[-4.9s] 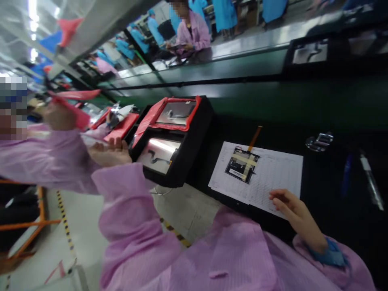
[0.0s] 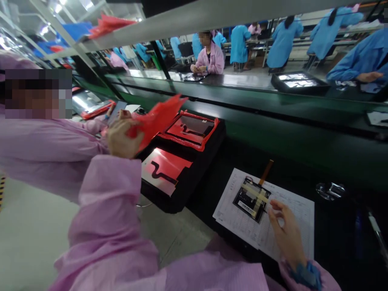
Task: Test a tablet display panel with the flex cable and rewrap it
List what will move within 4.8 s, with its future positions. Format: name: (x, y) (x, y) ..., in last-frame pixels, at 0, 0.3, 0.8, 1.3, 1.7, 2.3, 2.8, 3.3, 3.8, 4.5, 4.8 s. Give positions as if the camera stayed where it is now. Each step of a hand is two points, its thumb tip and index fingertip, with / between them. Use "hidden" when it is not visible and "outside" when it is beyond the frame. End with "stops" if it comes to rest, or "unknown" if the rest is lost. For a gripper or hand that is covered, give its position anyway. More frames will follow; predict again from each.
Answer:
silver display panel with flex cable: (165, 171) (165, 171) (165, 171) (165, 171) (165, 171) (165, 171) (165, 171) (163, 163) (169, 153) (141, 154) (163, 158)
red bubble wrap bag: (155, 123) (173, 148) (180, 155) (220, 176) (240, 163) (239, 168) (239, 166) (246, 164) (256, 161) (258, 155) (226, 169)
red bubble wrap bag: (152, 129) (153, 176) (158, 179) (197, 203) (238, 191) (241, 209) stops
red bubble wrap bag: (161, 123) (198, 149) (211, 159) (261, 181) (273, 186) (288, 171) stops
left hand: (141, 130)/(142, 124) (178, 178)/(183, 178) (181, 187)/(182, 187) (226, 218)/(236, 221) (238, 217)/(239, 205) (178, 184)/(167, 166) (176, 182)/(178, 167) (181, 174)/(184, 161) (186, 167)/(188, 161) (170, 155)/(162, 157) unknown
right hand: (270, 209)/(270, 203) (307, 237)/(308, 222) outside (267, 199)/(253, 187) unknown

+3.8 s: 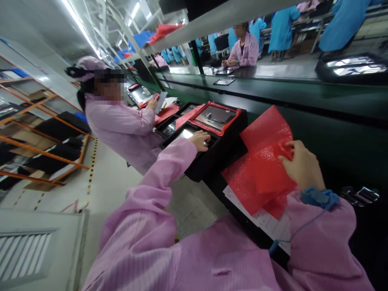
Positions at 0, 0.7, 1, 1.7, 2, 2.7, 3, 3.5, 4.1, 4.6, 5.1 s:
silver display panel with flex cable: (194, 136) (174, 133) (188, 136) (225, 145) (227, 152) (238, 164) (227, 163) (190, 141) (189, 145) (190, 146) (187, 142)
red bubble wrap bag: (270, 150) (259, 131) (238, 151) (232, 181) (234, 182) (242, 182) (232, 185) (191, 152) (190, 150) (190, 150) (187, 146)
left hand: (206, 149)/(208, 144) (194, 136)/(189, 136) unknown
right hand: (280, 157)/(284, 147) (275, 154)/(281, 130) (258, 147)/(262, 132) (246, 149)/(244, 157) unknown

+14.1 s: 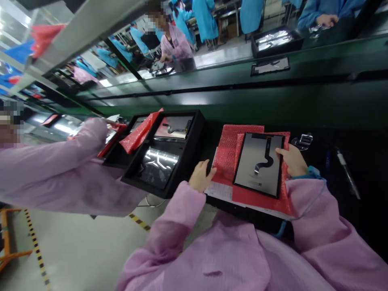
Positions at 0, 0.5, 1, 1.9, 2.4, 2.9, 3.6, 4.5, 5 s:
red bubble wrap bag: (262, 176) (262, 175) (270, 165) stops
red bubble wrap bag: (229, 152) (217, 152) (207, 175) (225, 170) (225, 170) (225, 170) (231, 177) (224, 183) (238, 163)
silver display panel with flex cable: (156, 167) (156, 167) (156, 167) (152, 158) (132, 172) (106, 189) (227, 163) (220, 171) (228, 149)
left hand: (213, 169)/(210, 162) (198, 157)/(197, 160) (183, 175)/(176, 166) (171, 150)/(171, 153) (132, 165)/(121, 161) (86, 209)/(76, 199) (212, 171)/(213, 156) (209, 174)/(206, 171) (217, 153)/(217, 149)
right hand: (273, 148)/(275, 145) (275, 148)/(277, 145) (232, 163)/(230, 170) (232, 171)/(232, 171) (230, 172)/(230, 171) (232, 171)/(232, 163) (241, 160)/(233, 162) (232, 171)/(230, 163) (259, 157)/(253, 157)

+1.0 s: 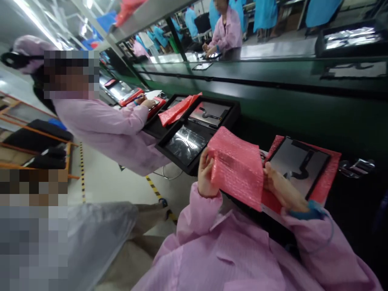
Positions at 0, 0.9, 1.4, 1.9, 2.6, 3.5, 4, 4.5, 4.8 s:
red bubble wrap bag: (301, 176) (301, 176) (301, 176) (301, 176) (301, 176) (301, 176) (301, 176) (293, 190) (292, 190)
red bubble wrap bag: (236, 167) (250, 168) (252, 168) (254, 169) (275, 175) (284, 177) (294, 166) (264, 156) (256, 155)
silver display panel with flex cable: (298, 170) (298, 170) (298, 170) (298, 170) (298, 170) (298, 170) (298, 170) (290, 175) (291, 176)
silver display panel with flex cable: (186, 145) (185, 136) (167, 143) (147, 150) (255, 163) (245, 168) (260, 149) (248, 149) (249, 151)
left hand: (215, 160)/(209, 150) (202, 134)/(201, 137) (170, 137)/(162, 131) (134, 160)/(129, 150) (238, 165)/(242, 152) (234, 167)/(230, 164) (248, 150)/(248, 147) (238, 151)/(239, 143) (238, 153)/(239, 142)
right hand: (266, 164)/(259, 171) (258, 172)/(258, 172) (257, 172)/(256, 172) (260, 173)/(260, 165) (273, 165)/(262, 165) (262, 172)/(258, 164) (299, 168)/(289, 166) (315, 150)/(312, 145) (301, 152)/(308, 150)

